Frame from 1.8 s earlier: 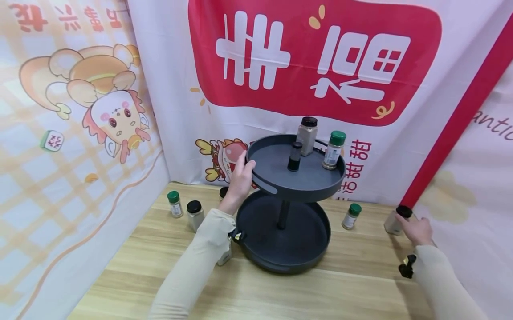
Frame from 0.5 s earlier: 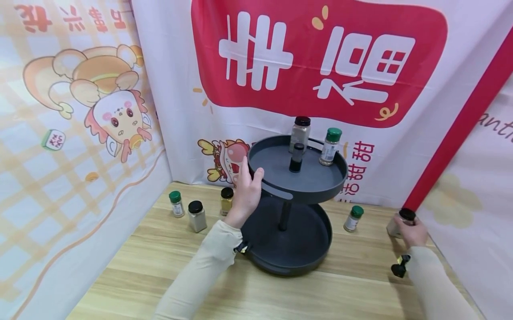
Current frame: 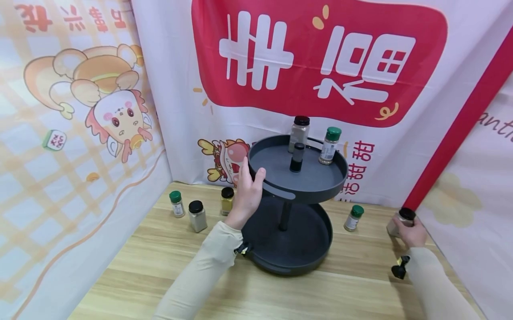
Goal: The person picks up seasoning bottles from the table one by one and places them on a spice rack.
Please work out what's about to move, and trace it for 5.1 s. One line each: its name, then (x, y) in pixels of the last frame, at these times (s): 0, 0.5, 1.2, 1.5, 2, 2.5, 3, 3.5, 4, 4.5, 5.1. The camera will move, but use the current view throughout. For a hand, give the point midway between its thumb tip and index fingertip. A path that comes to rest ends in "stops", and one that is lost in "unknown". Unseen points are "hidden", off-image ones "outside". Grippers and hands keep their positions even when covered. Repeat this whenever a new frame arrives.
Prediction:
black-capped square jar of pale seasoning: (400, 222) (404, 224) (401, 213) (397, 207) (394, 196) (391, 189) (388, 178) (383, 159) (373, 151) (360, 145) (348, 147)
right hand: (397, 219) (402, 222) (396, 211) (394, 207) (391, 196) (389, 186) (385, 172) (382, 150) (371, 141) (358, 135) (345, 137)

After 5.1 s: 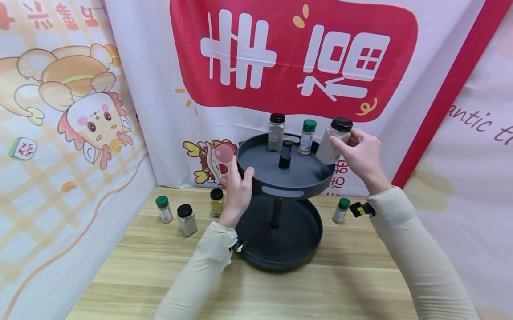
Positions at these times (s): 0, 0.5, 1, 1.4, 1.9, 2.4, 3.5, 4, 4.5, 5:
black-capped square jar of pale seasoning: (333, 142) (328, 144) (325, 148) (326, 151) (325, 153) (325, 152) (322, 148) stops
right hand: (330, 133) (323, 136) (319, 143) (320, 149) (320, 152) (319, 151) (339, 153) (352, 169) (352, 188) (346, 202)

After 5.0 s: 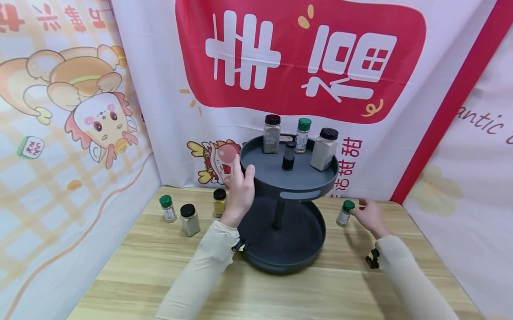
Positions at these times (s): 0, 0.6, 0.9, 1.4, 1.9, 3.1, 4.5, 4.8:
green-capped small seasoning bottle: (345, 213) (345, 213) (345, 213) (346, 213) (346, 213) (347, 214) (356, 194) (360, 187)
right hand: (350, 204) (345, 208) (343, 208) (340, 208) (340, 209) (341, 208) (349, 188) (351, 180)

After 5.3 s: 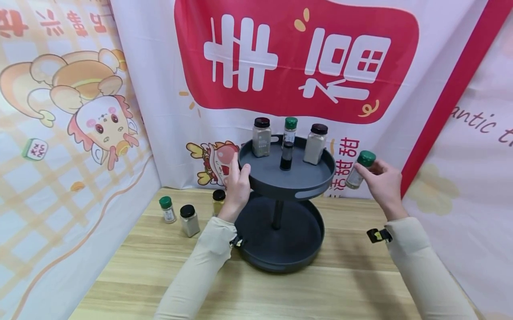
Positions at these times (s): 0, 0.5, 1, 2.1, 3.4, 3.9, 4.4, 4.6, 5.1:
green-capped small seasoning bottle: (360, 170) (363, 159) (361, 149) (344, 143) (330, 150) (328, 154) stops
right hand: (354, 163) (357, 151) (357, 139) (340, 133) (324, 143) (322, 147) stops

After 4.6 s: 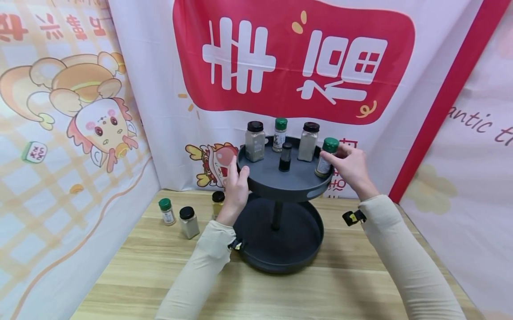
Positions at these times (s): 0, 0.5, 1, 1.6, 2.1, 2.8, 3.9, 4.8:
black-capped square jar with label: (217, 254) (217, 254) (217, 254) (217, 254) (217, 254) (217, 254) (217, 254) (218, 242)
right hand: (321, 150) (321, 150) (327, 153) (340, 167) (336, 185) (323, 203) (316, 208) (313, 211)

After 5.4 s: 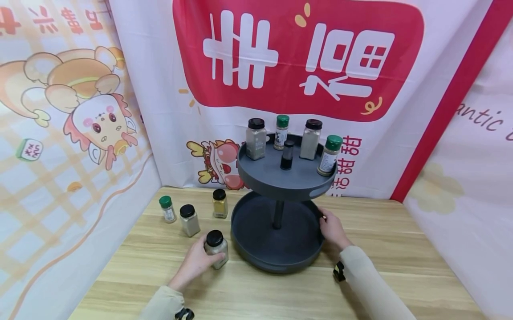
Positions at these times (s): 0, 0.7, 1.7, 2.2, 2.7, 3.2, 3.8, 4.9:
black-capped square jar with label: (216, 250) (217, 247) (218, 223) (231, 211) (239, 208) (244, 207) stops
left hand: (216, 243) (216, 241) (217, 218) (230, 205) (239, 203) (244, 200) (244, 202) (243, 205)

